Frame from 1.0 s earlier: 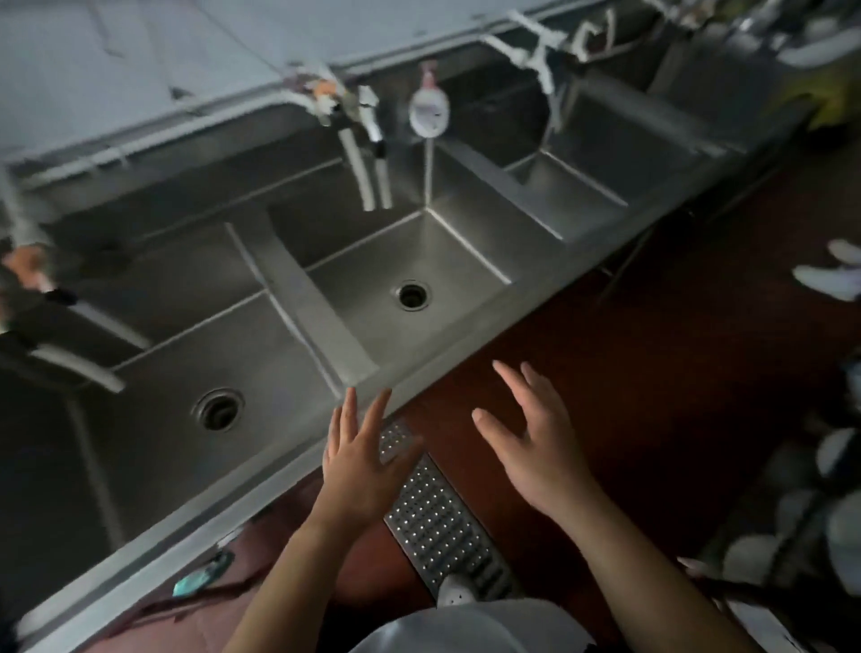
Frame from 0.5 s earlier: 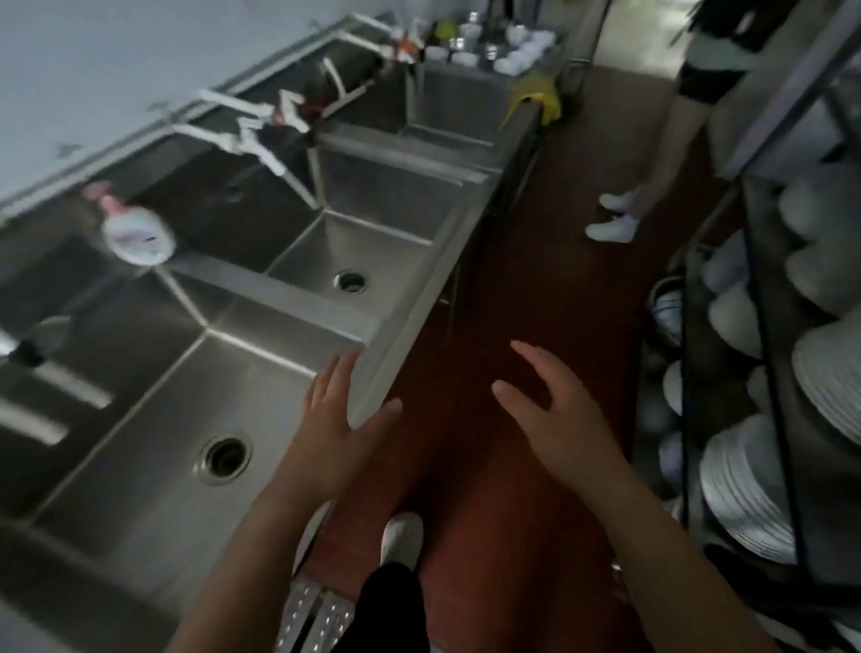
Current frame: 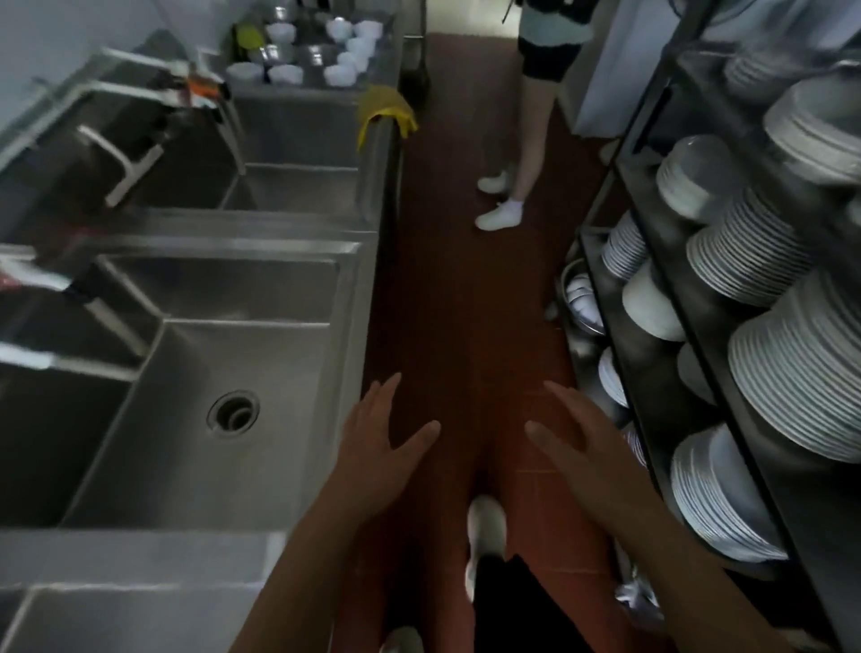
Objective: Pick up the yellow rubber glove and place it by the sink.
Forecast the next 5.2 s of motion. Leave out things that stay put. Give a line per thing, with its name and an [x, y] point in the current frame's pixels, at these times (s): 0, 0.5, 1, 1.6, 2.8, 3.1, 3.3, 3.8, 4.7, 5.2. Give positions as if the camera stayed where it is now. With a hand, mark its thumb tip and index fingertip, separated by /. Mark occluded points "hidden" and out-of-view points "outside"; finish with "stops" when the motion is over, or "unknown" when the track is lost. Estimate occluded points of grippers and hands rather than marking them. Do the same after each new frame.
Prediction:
yellow rubber glove: [385, 109] [385, 109] [385, 109] [383, 106] [399, 60] [436, 99] [445, 129] [436, 241] outside hidden
left hand: [437, 419]/[401, 367] [420, 182]/[391, 165] [383, 96]/[367, 104] [376, 94]/[368, 113] [410, 53]/[390, 20] [446, 91]/[430, 86] [462, 126]/[450, 122] [456, 234]/[440, 234] outside unknown
right hand: [526, 429]/[539, 382] [490, 156]/[495, 151] [416, 78]/[420, 70] [376, 84]/[368, 83] [398, 47]/[394, 49] [428, 80]/[427, 86] [437, 108]/[439, 114] [424, 218]/[425, 232] outside unknown

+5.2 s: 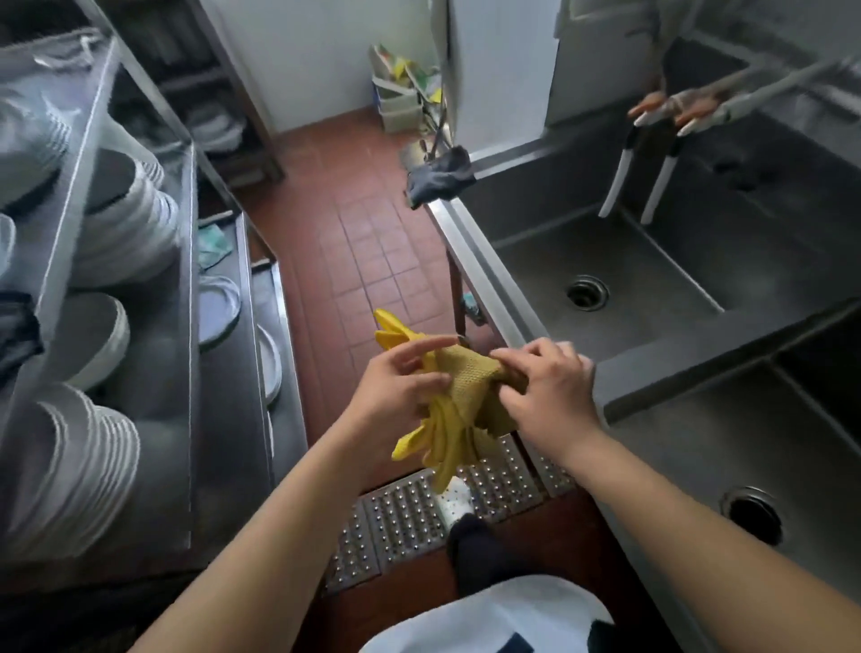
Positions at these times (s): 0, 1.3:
yellow rubber glove: [455, 399] [506, 64]
left hand: [454, 387]/[463, 346] [494, 60]/[509, 58]
right hand: [501, 389]/[491, 358] [531, 86]/[529, 76]

